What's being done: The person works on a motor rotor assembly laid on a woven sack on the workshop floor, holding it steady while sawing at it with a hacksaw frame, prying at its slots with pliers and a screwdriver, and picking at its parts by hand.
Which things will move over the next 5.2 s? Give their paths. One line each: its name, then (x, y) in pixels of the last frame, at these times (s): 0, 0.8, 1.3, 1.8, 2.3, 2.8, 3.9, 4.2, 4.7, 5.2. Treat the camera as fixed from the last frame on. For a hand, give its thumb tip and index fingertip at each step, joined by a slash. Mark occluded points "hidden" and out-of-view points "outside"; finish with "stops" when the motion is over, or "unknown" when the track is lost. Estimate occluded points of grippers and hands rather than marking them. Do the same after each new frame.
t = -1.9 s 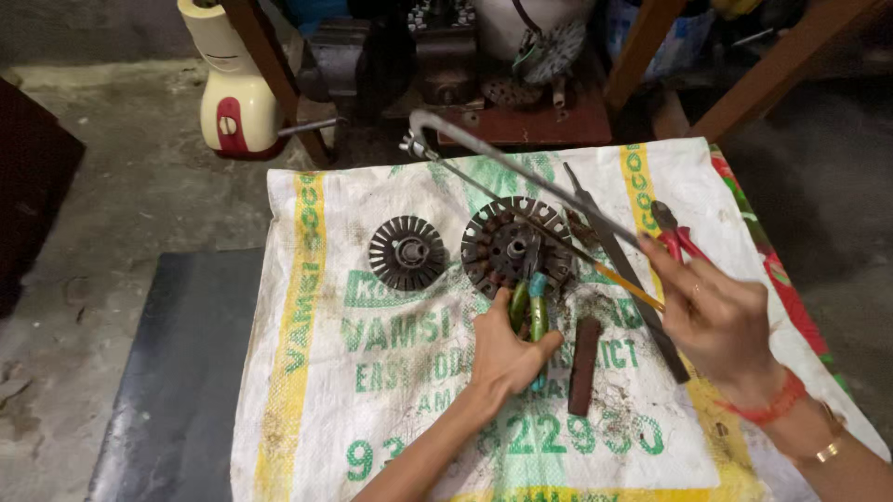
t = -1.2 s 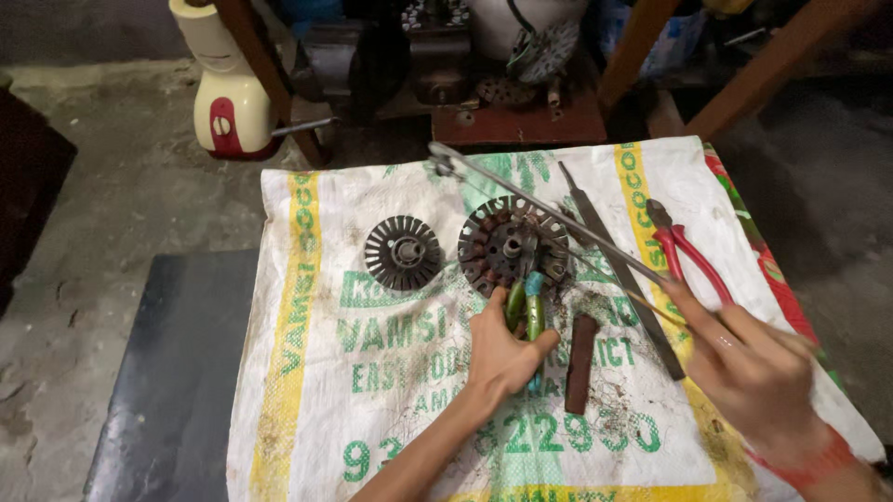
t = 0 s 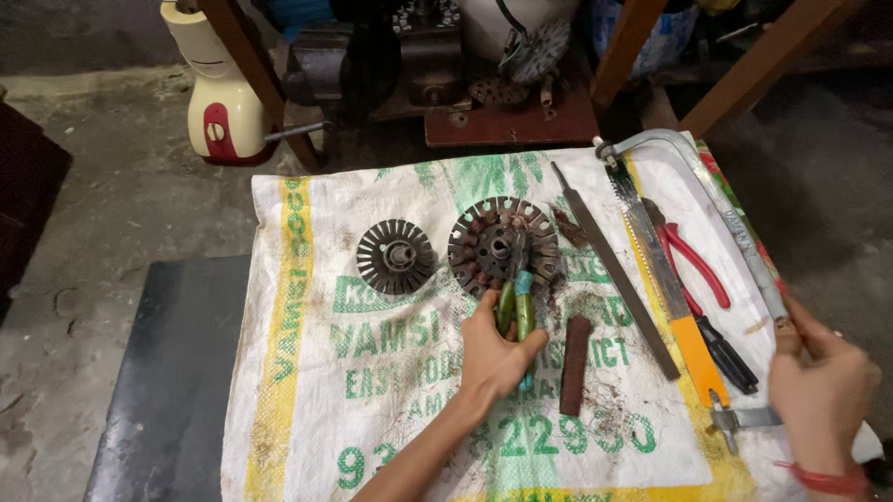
green-handled pliers: (518, 291) (539, 313) (628, 169) (569, 216) (576, 227) (531, 203) (596, 153) (578, 160) stops
left hand: (541, 330)/(516, 313) (442, 279)/(458, 261) (471, 236)/(476, 203) (475, 248)/(471, 212) (482, 249)/(490, 219) (490, 246)/(492, 225) (486, 243)/(480, 219) (488, 243)/(478, 220) (491, 245)/(473, 214) (493, 251)/(478, 218)
right hand: (789, 329)/(797, 306) (553, 351)/(534, 332) (623, 211)/(612, 182) (572, 222)/(585, 202) (594, 211)/(652, 160) (561, 180)/(558, 104) (626, 140)/(613, 47) (594, 150)/(587, 76) (576, 160)/(581, 75) (578, 157)/(593, 87)

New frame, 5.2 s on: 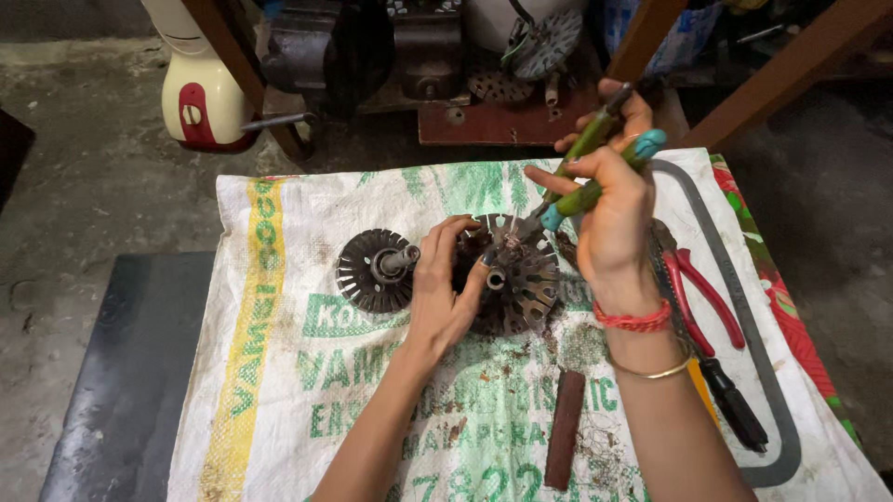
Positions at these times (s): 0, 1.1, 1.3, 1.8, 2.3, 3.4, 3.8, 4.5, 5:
green-handled pliers: (580, 173) (581, 196) (614, 172) (584, 177) (585, 177) (574, 199) (599, 181) (580, 180) (570, 182)
left hand: (486, 261)/(472, 224) (485, 267)/(469, 221) (481, 266)/(462, 218) (483, 263)/(465, 218) (502, 287)/(483, 228) (500, 276)/(459, 211) stops
right hand: (584, 167)/(605, 90) (578, 143)/(583, 127) (635, 144)/(645, 92) (588, 162)/(617, 75) (557, 127)/(592, 140) (615, 165)/(616, 154) (641, 144)/(647, 109) (586, 154)/(601, 111) (577, 159)/(588, 112)

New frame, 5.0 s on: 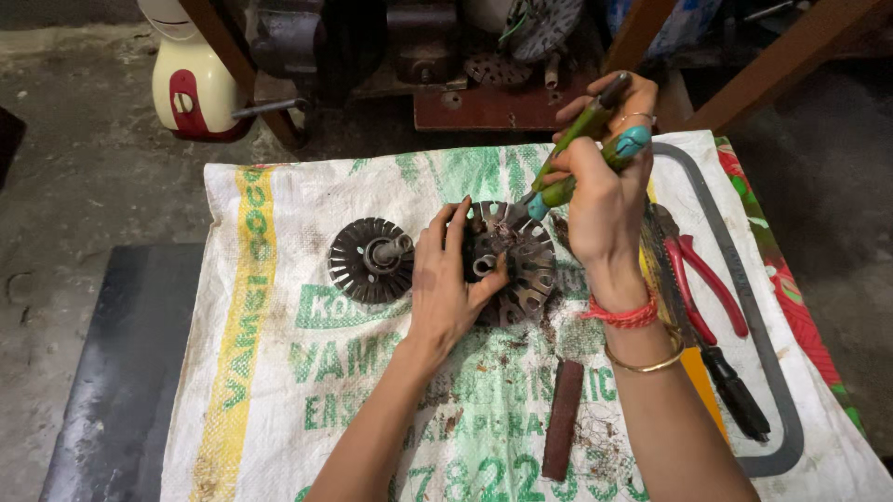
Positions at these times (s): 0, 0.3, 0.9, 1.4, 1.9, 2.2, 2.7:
green-handled pliers: (569, 167) (558, 165) (554, 166) (582, 186) (603, 159) (583, 162) (576, 164)
right hand: (576, 143)/(588, 93) (552, 166)/(568, 99) (532, 150)/(543, 107) (608, 146)/(609, 148) (621, 140)/(634, 76) (595, 143)/(608, 65) (553, 151)/(587, 113)

